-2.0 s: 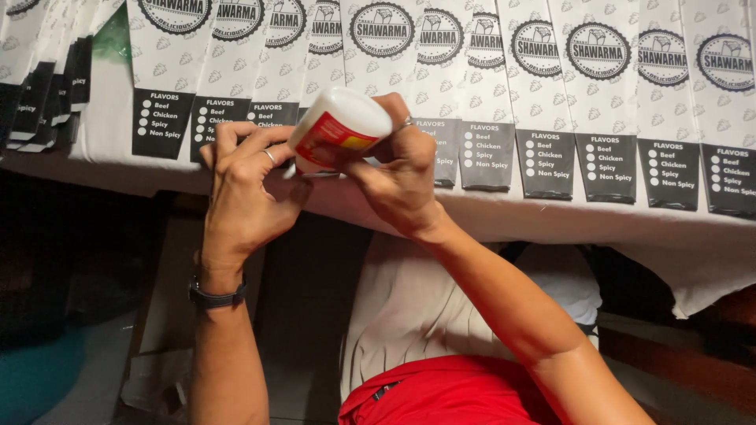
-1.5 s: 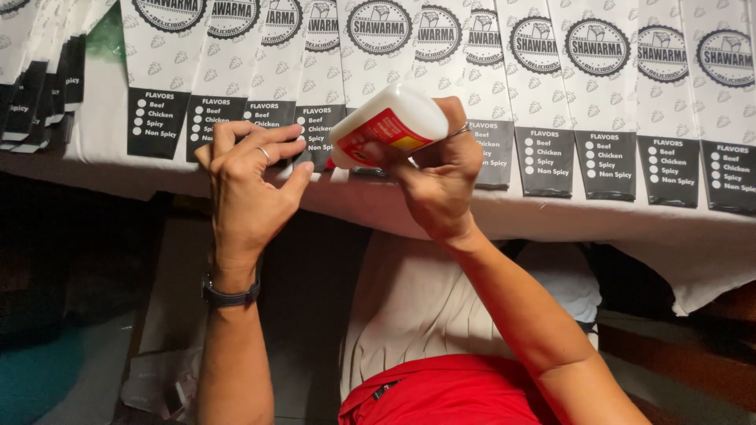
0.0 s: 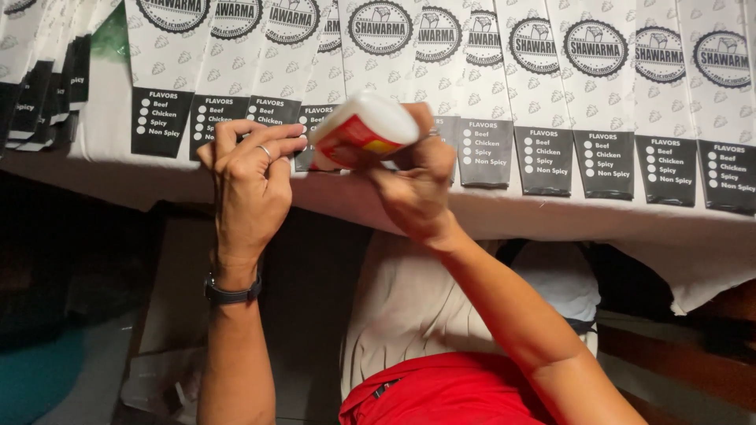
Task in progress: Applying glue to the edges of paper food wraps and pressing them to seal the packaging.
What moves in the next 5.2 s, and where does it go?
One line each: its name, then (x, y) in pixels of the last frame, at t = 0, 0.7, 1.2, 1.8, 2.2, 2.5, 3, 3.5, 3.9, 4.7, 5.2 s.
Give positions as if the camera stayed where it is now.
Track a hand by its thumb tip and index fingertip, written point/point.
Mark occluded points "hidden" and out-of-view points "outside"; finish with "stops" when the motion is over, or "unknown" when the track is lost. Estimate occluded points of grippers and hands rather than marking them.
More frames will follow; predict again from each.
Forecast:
white glue bottle with red label: (360, 132) (322, 112) (258, 112) (309, 115) (281, 119) (317, 123) (292, 96) (225, 106) (186, 104) (207, 108) (180, 111)
left hand: (279, 157)/(307, 149) (257, 154)/(252, 138) (244, 173)/(241, 165) (265, 153)/(250, 140) (212, 164)/(247, 146) (237, 158)/(252, 144) (196, 144)/(220, 128) (196, 164)/(200, 140) (193, 174)/(193, 159) (186, 158)/(195, 144) (170, 151)/(192, 155)
right hand: (345, 152)/(374, 124) (302, 138)/(335, 102) (257, 137)/(272, 98) (291, 140)/(321, 108) (275, 144)/(294, 116) (303, 148)/(334, 121) (275, 124)/(316, 91) (213, 132)/(245, 100) (189, 130)/(206, 96) (194, 135)/(230, 99) (165, 141)/(199, 106)

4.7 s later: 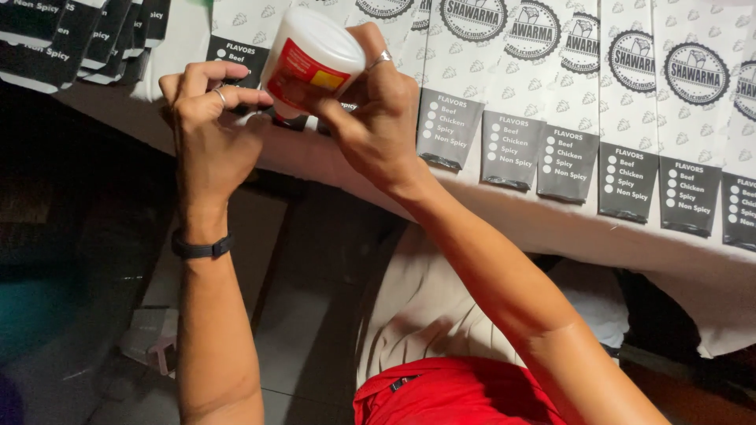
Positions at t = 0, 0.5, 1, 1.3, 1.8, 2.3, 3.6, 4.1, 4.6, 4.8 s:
white glue bottle with red label: (311, 65) (289, 64) (344, 49) (263, 38) (221, 37) (267, 37) outside outside outside outside
left hand: (257, 115)/(273, 102) (242, 106)/(264, 113) (189, 74)/(199, 57) (202, 94)/(211, 74) (185, 110)/(211, 91) (208, 103)/(207, 74) unknown
right hand: (291, 92)/(336, 59) (264, 93)/(308, 61) (316, 78)/(365, 22) (235, 52)/outside (183, 50)/(244, 44) (234, 48)/(273, 23) outside unknown

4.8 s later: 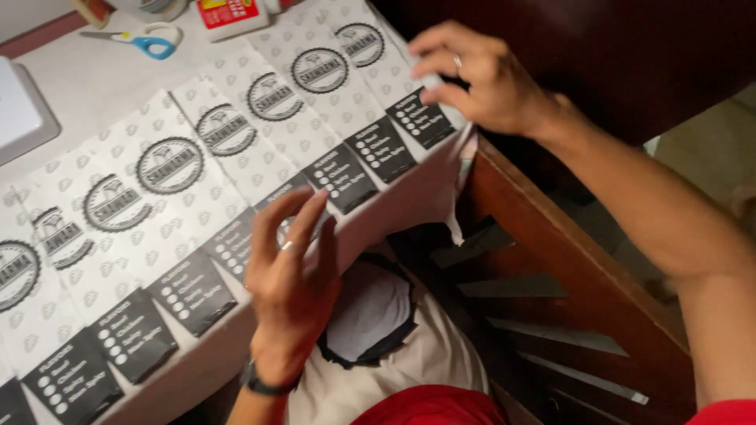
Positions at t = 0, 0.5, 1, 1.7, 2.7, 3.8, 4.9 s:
left hand: (323, 215)/(322, 195) (435, 148)/(428, 128) (433, 149)/(427, 147) (415, 139)/(420, 141) (411, 143)/(422, 134) (385, 170)/(384, 180) (361, 208)/(348, 194)
right hand: (415, 92)/(411, 74) (453, 130)/(447, 120) (456, 127)/(454, 127) (449, 123)/(465, 118) (455, 112)/(450, 100) (414, 151)/(420, 154) (375, 192)/(368, 175)

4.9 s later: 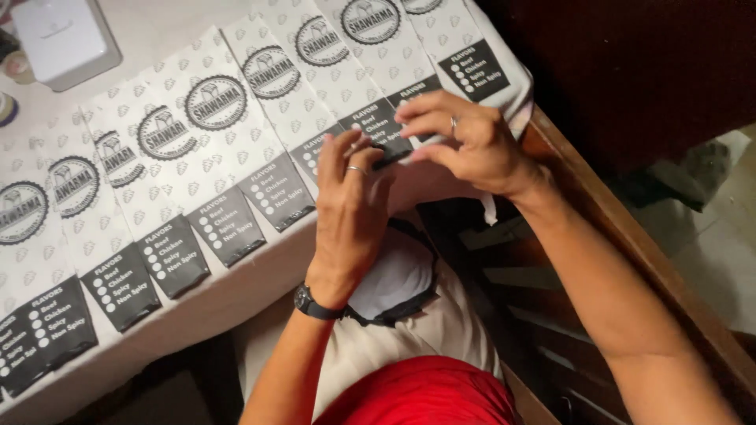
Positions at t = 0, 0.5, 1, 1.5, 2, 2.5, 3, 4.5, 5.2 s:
left hand: (389, 167)/(377, 150) (386, 165)/(377, 163) (381, 156)/(370, 162) (375, 166)/(363, 155) (344, 193)/(327, 178) (335, 197)/(327, 200) (333, 190)/(318, 188) (275, 230)/(274, 231) (275, 231)/(272, 235)
right hand: (405, 151)/(400, 131) (404, 157)/(402, 149) (396, 138)/(408, 143) (390, 134)/(393, 125) (376, 152)/(359, 147) (349, 184)/(349, 179) (334, 175)/(343, 157) (300, 215)/(302, 212) (301, 212)/(304, 213)

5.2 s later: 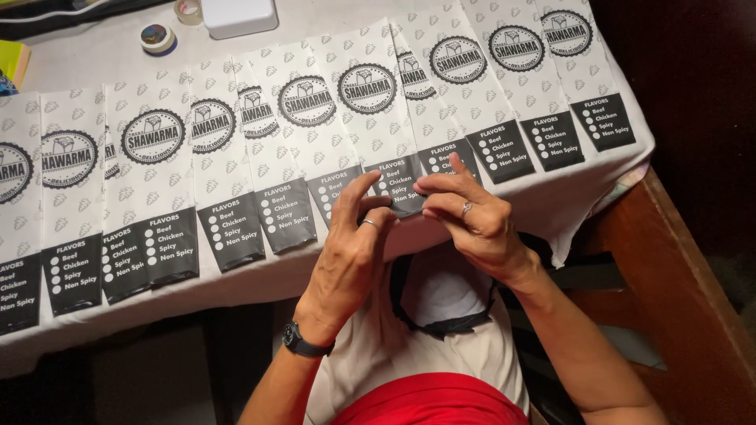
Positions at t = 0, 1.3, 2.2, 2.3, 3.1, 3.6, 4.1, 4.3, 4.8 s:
left hand: (394, 219)/(388, 222) (385, 210)/(390, 197) (335, 232)/(330, 237) (337, 227)/(328, 235) (339, 219)/(326, 205) (285, 252)/(269, 235) (284, 262)/(279, 255) (283, 259)/(277, 252) (277, 247)/(274, 253)
right hand: (422, 208)/(423, 209) (423, 192)/(416, 195) (362, 220)/(369, 224) (360, 216)/(371, 222) (362, 215)/(357, 211) (310, 242)/(295, 232) (312, 242)/(307, 250) (310, 247)/(306, 249) (305, 236)/(313, 240)

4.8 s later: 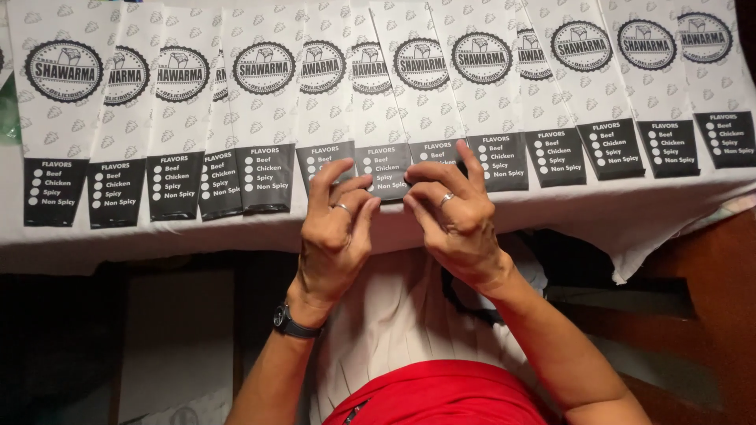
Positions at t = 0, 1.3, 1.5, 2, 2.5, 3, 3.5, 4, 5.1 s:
left hand: (376, 197)/(369, 203) (368, 187)/(357, 175) (360, 187)/(354, 174) (358, 191)/(363, 176) (335, 214)/(319, 197) (316, 218)/(316, 209) (313, 203)/(309, 210) (322, 193)/(297, 193) (256, 216)/(241, 195)
right hand: (404, 193)/(411, 199) (392, 178)/(402, 170) (411, 177)/(406, 173) (435, 222)/(409, 206) (407, 198)/(380, 179) (348, 210)/(345, 205) (347, 198)/(354, 204) (347, 196)/(353, 190) (298, 214)/(274, 202)

